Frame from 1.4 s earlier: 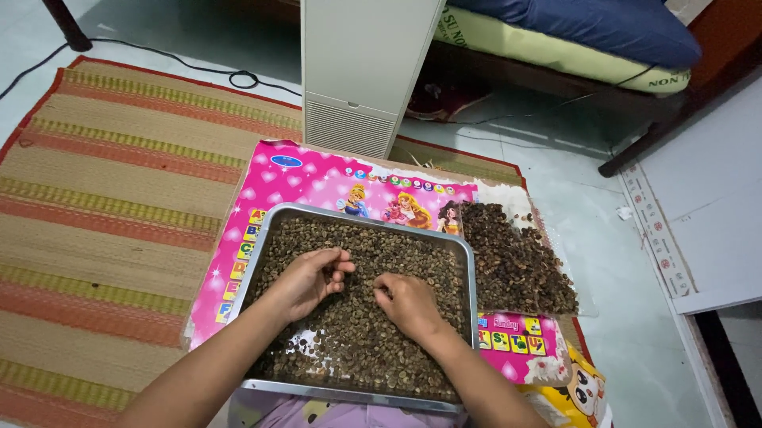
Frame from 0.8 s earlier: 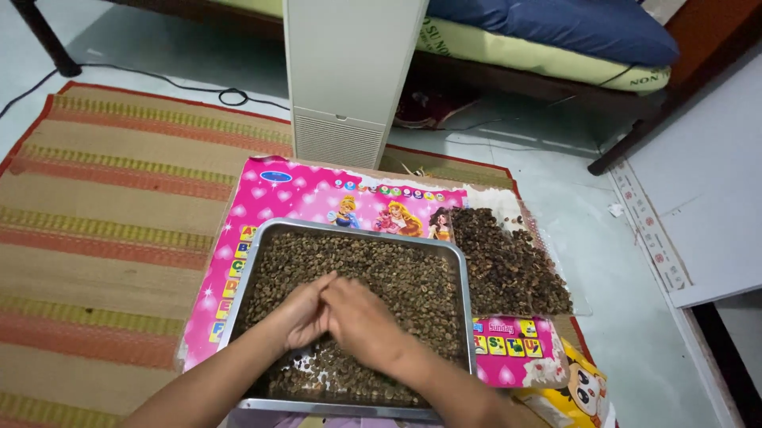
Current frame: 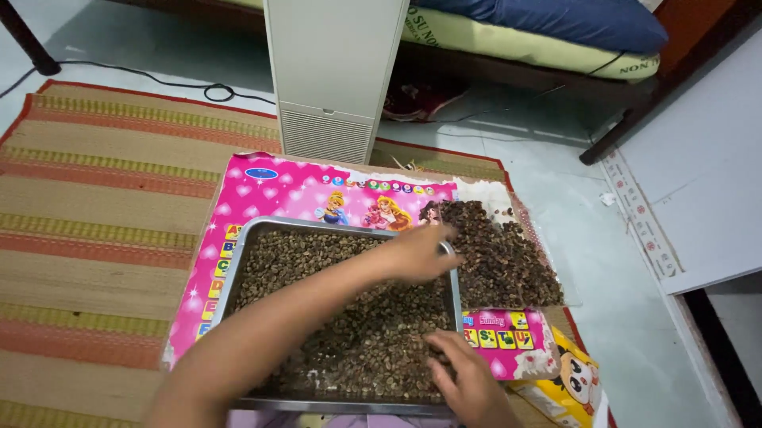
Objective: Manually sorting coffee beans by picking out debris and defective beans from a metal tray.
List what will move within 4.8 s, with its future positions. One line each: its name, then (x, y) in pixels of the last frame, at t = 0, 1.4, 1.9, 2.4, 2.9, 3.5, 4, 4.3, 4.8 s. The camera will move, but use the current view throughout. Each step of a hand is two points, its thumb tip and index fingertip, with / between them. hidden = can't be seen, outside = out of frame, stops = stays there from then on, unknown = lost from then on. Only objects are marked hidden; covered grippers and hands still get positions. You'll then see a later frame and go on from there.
loose greenish-brown coffee beans: (357, 327) (336, 306) (335, 303) (332, 304) (320, 310) stops
left hand: (456, 262)/(453, 233) (294, 388)/(272, 322) (327, 368)/(326, 309) (298, 287)/(302, 261) (290, 294)/(299, 282) (287, 283)/(292, 274) (297, 316)/(295, 314) (281, 298)/(281, 290) (302, 319)/(300, 314)
right hand: (431, 367)/(427, 341) (418, 398)/(413, 355) (344, 366)/(337, 316) (405, 292)/(397, 266) (373, 284)/(362, 279) (362, 284)/(360, 283) (362, 293)/(358, 292) (369, 291)/(365, 288) (383, 282)/(373, 277)

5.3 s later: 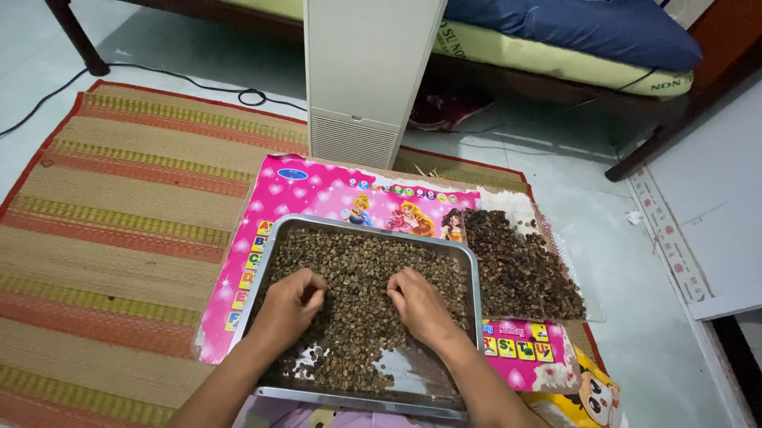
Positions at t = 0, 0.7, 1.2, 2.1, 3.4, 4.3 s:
left hand: (317, 291)/(320, 290) (316, 288)/(326, 281) (316, 290)/(329, 281) (390, 278)/(396, 275) (337, 274)/(336, 256) (349, 300)/(357, 293)
right hand: (394, 292)/(393, 294) (385, 290)/(380, 286) (372, 291)/(368, 287) (398, 282)/(398, 280) (399, 315)/(384, 278) (403, 302)/(401, 300)

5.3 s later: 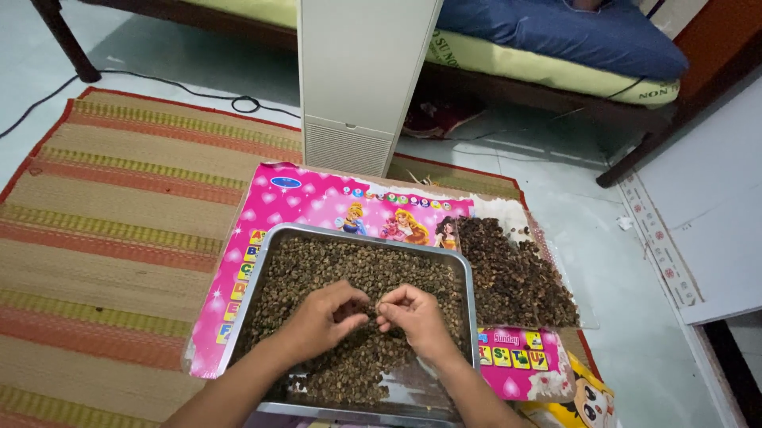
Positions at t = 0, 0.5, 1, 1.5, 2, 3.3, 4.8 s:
loose greenish-brown coffee beans: (357, 303) (357, 303) (357, 303) (357, 303) (357, 303) (357, 303) (357, 319)
single coffee bean: (376, 308) (362, 299) (361, 299) (360, 302) (362, 300) hidden hidden
left hand: (359, 321)/(363, 305) (363, 315)/(353, 312) (358, 309)/(358, 309) (355, 314)/(358, 314) (354, 310)/(354, 305) (352, 303)/(356, 294) (335, 298)/(337, 290)
right hand: (382, 310)/(382, 306) (366, 302)/(366, 297) (365, 304)/(365, 302) (367, 309)/(367, 301) (368, 307)/(367, 301) (386, 296)/(386, 293) (395, 346)/(379, 302)

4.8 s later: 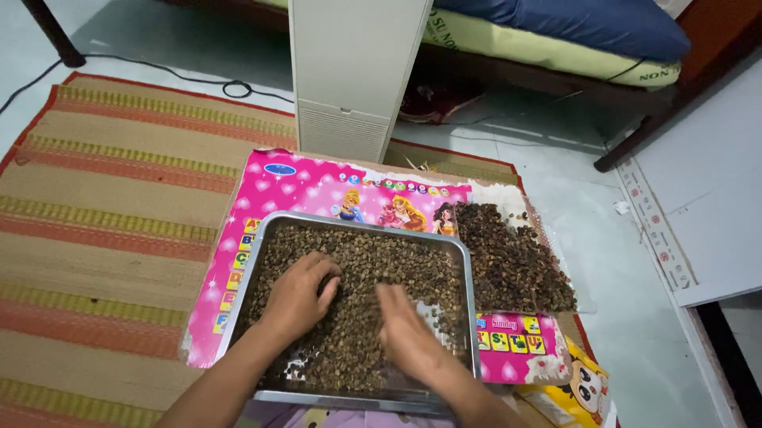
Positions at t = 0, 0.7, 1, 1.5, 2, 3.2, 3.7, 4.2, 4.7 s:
loose greenish-brown coffee beans: (355, 303) (350, 302) (351, 303) (338, 305) stops
left hand: (332, 282)/(334, 274) (333, 281)/(334, 273) (334, 281)/(335, 272) (343, 280)/(346, 270) (321, 277)/(325, 266) (311, 267)/(314, 255) (311, 266)/(318, 263) stops
right hand: (393, 329)/(377, 286) (447, 357)/(432, 331) (411, 386)/(408, 326) (367, 290)/(364, 252) (440, 324)/(430, 318) (379, 303)/(371, 289) (398, 280)/(389, 275) (372, 292)/(371, 288) (399, 276)/(389, 274)

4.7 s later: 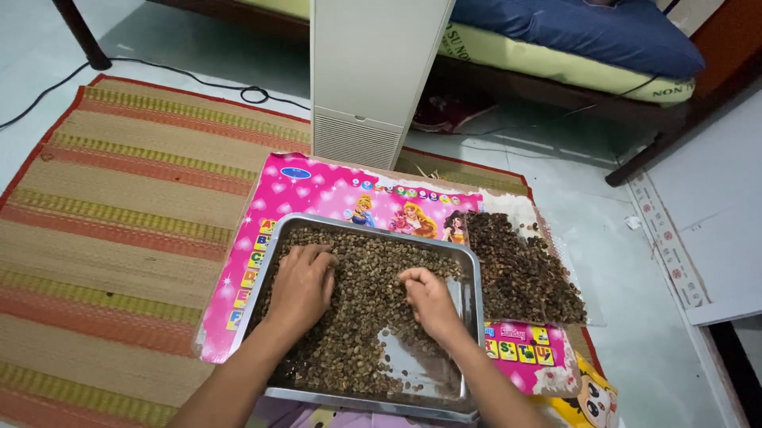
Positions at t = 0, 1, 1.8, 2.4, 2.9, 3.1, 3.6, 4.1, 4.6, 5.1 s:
left hand: (327, 268)/(335, 267) (332, 272)/(335, 265) (346, 283)/(356, 272) (321, 259)/(327, 257) (335, 260)/(340, 255) (369, 298)/(368, 294) (355, 289)/(356, 286) (357, 286)/(355, 291) (350, 280)/(351, 284) (350, 279)/(351, 283)
right hand: (410, 282)/(400, 279) (387, 294)/(382, 290) (379, 301)/(384, 307) (380, 270)/(364, 270) (364, 262)/(365, 272) (360, 283)/(343, 290) (499, 245)/(489, 238) (427, 282)/(420, 269) (436, 290)/(431, 282) (472, 275)/(465, 269)

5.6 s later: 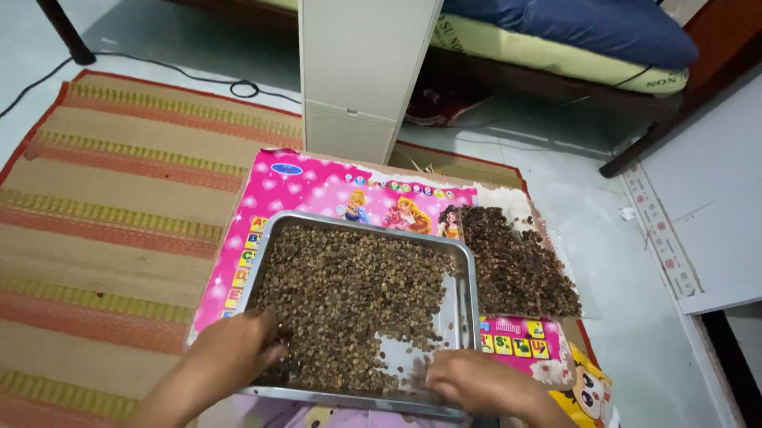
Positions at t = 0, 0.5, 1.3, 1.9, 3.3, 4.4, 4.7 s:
left hand: (279, 352)/(273, 341) (335, 359)/(357, 328) (293, 387)/(289, 338) (383, 355)/(389, 313) (297, 272)/(303, 259) (318, 305)/(317, 299) (311, 301)/(311, 298)
right hand: (437, 388)/(433, 395) (356, 367)/(338, 343) (436, 385)/(420, 372) (386, 361)/(374, 330) (379, 265)/(377, 257) (376, 280)/(364, 282) (374, 289)/(368, 288)

